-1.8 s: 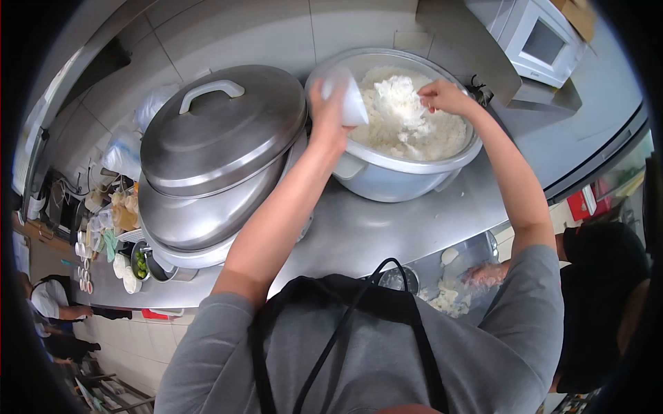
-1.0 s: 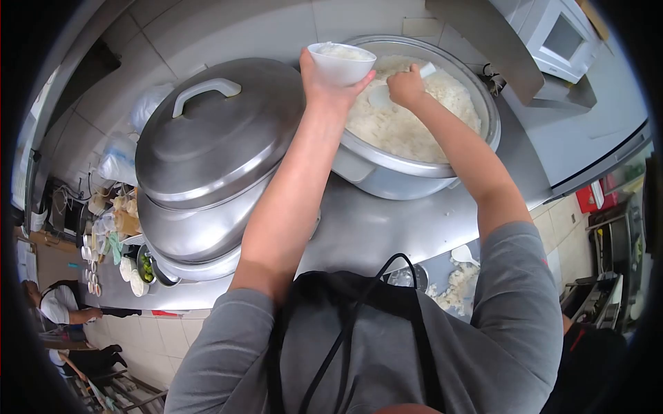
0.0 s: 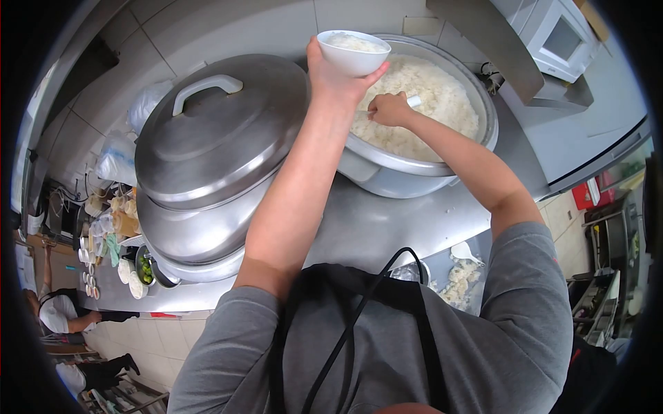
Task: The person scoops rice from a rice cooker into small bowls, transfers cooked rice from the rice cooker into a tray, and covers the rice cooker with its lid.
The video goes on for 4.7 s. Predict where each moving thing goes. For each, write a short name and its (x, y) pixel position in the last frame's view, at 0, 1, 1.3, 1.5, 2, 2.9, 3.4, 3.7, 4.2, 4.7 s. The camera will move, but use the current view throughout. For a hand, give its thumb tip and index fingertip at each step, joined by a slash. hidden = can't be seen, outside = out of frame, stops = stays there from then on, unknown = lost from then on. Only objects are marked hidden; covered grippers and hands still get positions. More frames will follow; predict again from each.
small white bowl: (353, 53) (351, 69) (381, 83) (374, 80) (378, 76) (378, 91) (362, 90) (193, 120) (129, 313) (146, 299)
white rice paddle: (392, 108) (425, 107) (417, 45) (395, 41) (398, 71) (388, 70) (389, 54) (443, 61) hidden hidden
left hand: (317, 41)/(345, 35) (314, 52)/(341, 47) (357, 64)/(379, 64) (348, 67)/(373, 61) (350, 63)/(381, 53) (342, 78)/(380, 66) (313, 75)/(354, 67) (123, 162)/(168, 104) (122, 328)/(120, 307) (139, 311)/(141, 298)
right hand: (373, 114)/(377, 117) (443, 109)/(438, 111) (413, 57)/(409, 57) (427, 54)/(411, 40) (448, 94)/(415, 76) (431, 103)/(410, 80) (436, 94)/(406, 70) (447, 84)/(450, 74) (453, 97)/(452, 85) (438, 114)/(443, 105)

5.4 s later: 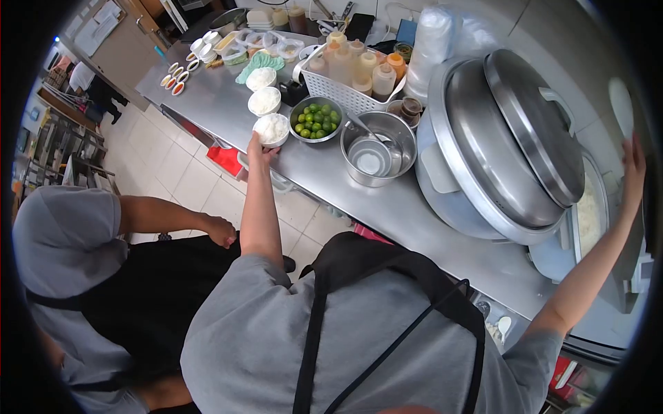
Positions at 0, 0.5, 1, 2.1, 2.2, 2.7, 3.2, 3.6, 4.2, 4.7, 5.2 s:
white rice paddle: (624, 116) (375, 153) (369, 149) hidden hidden hidden hidden hidden hidden hidden hidden
white rice paddle: (503, 327) (503, 327) (503, 327) (503, 327) (503, 327) (503, 327) (522, 359) (597, 294) (588, 249) (575, 254) (594, 228)
large open rice cooker: (575, 223) (575, 223) (575, 223) (575, 223) (575, 223) (575, 223) (569, 242) (574, 255) stops
left hand: (249, 130)/(260, 132) (251, 131)/(255, 137) (262, 52)/(255, 49) (563, 293)/(568, 289) (562, 296)/(566, 292) (569, 268)/(578, 257) (569, 286)/(571, 271) (565, 310)/(569, 296) (569, 286)/(572, 274) (574, 282)/(575, 274) (573, 272)/(575, 271)
right hand: (625, 144)/(631, 136) (396, 111)/(396, 111) (606, 286)/(607, 286) (484, 371)/(483, 369) (473, 357)/(473, 354) (500, 337)/(502, 336) (515, 361)/(512, 360) (591, 309)/(593, 308) (593, 242)/(590, 241) (573, 268)/(573, 268) (596, 235)/(597, 233)

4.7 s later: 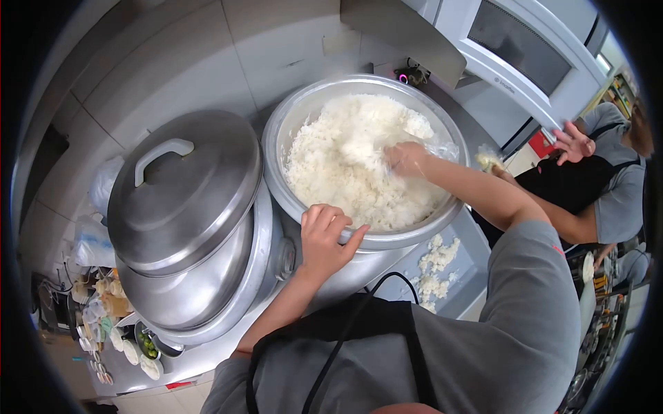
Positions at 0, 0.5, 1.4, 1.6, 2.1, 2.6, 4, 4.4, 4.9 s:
white rice paddle: (375, 153) (370, 96) (364, 90) (343, 101) (331, 141) (331, 110) (416, 130) (379, 168) (393, 102)
left hand: (363, 227)/(349, 226) (348, 223)/(343, 225) (342, 230)/(337, 223) stops
right hand: (391, 165)/(393, 162) (379, 98)/(379, 94) (366, 94)/(365, 85) (353, 102)/(350, 96) (341, 140)/(339, 136) (330, 105)/(333, 106) (416, 132)/(416, 123) (398, 177)/(389, 168) (396, 107)/(396, 102)

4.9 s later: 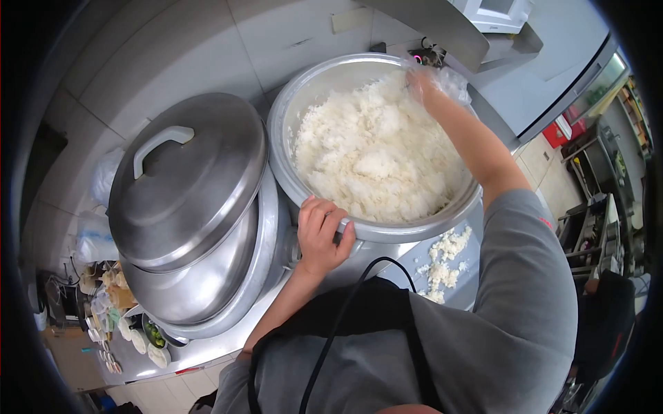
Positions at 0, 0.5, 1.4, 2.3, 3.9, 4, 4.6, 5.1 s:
white rice paddle: (408, 83) (408, 111) (402, 77) (378, 130) (425, 128) (427, 159) (411, 107) (411, 116)
right hand: (412, 88)/(411, 83) (424, 114)/(421, 109) (405, 83)/(407, 72) (388, 134)/(385, 132) (446, 154)/(441, 153) (437, 159)/(435, 157) (418, 119)/(420, 115) (429, 110)/(422, 102)

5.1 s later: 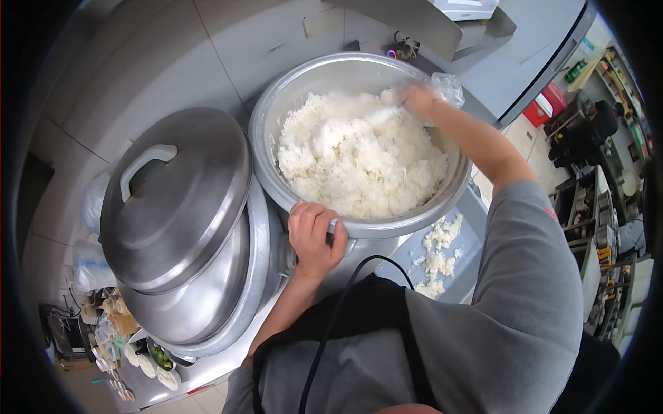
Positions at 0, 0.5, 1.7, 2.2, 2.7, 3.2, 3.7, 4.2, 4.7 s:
white rice paddle: (391, 111) (395, 126) (456, 220) (427, 253) stops
right hand: (408, 103)/(399, 95) (415, 132)/(406, 126) (489, 223)/(482, 220) (505, 358)/(508, 353) outside outside stops

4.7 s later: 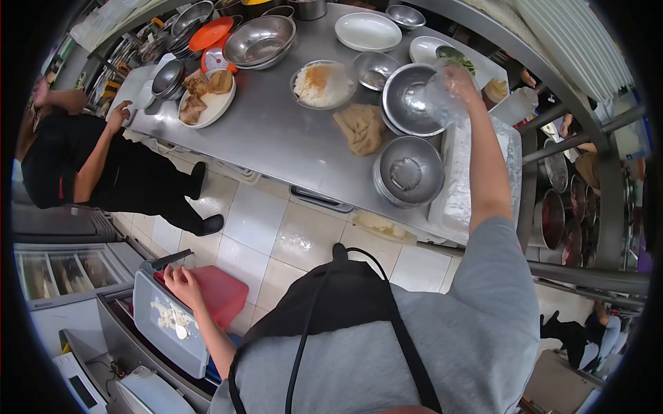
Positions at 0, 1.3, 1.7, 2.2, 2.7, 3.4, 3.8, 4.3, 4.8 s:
steel mixing bowl: (416, 99) (194, 403) (174, 407) (128, 368) (131, 381) (114, 382) (91, 345) (137, 392) (143, 396)
left hand: (183, 269)/(180, 267) outside outside (137, 392)/(135, 386) (139, 402)/(138, 398) (125, 406)/(124, 404) (137, 410)/(137, 409) outside outside
right hand: (440, 82)/(441, 78) outside/(156, 404) (133, 387)/(135, 387) (144, 378)/(142, 377) (119, 378)/(117, 375) (107, 381)/(108, 378) (98, 348)/(98, 347) (128, 391)/(128, 395) (135, 391)/(135, 390)

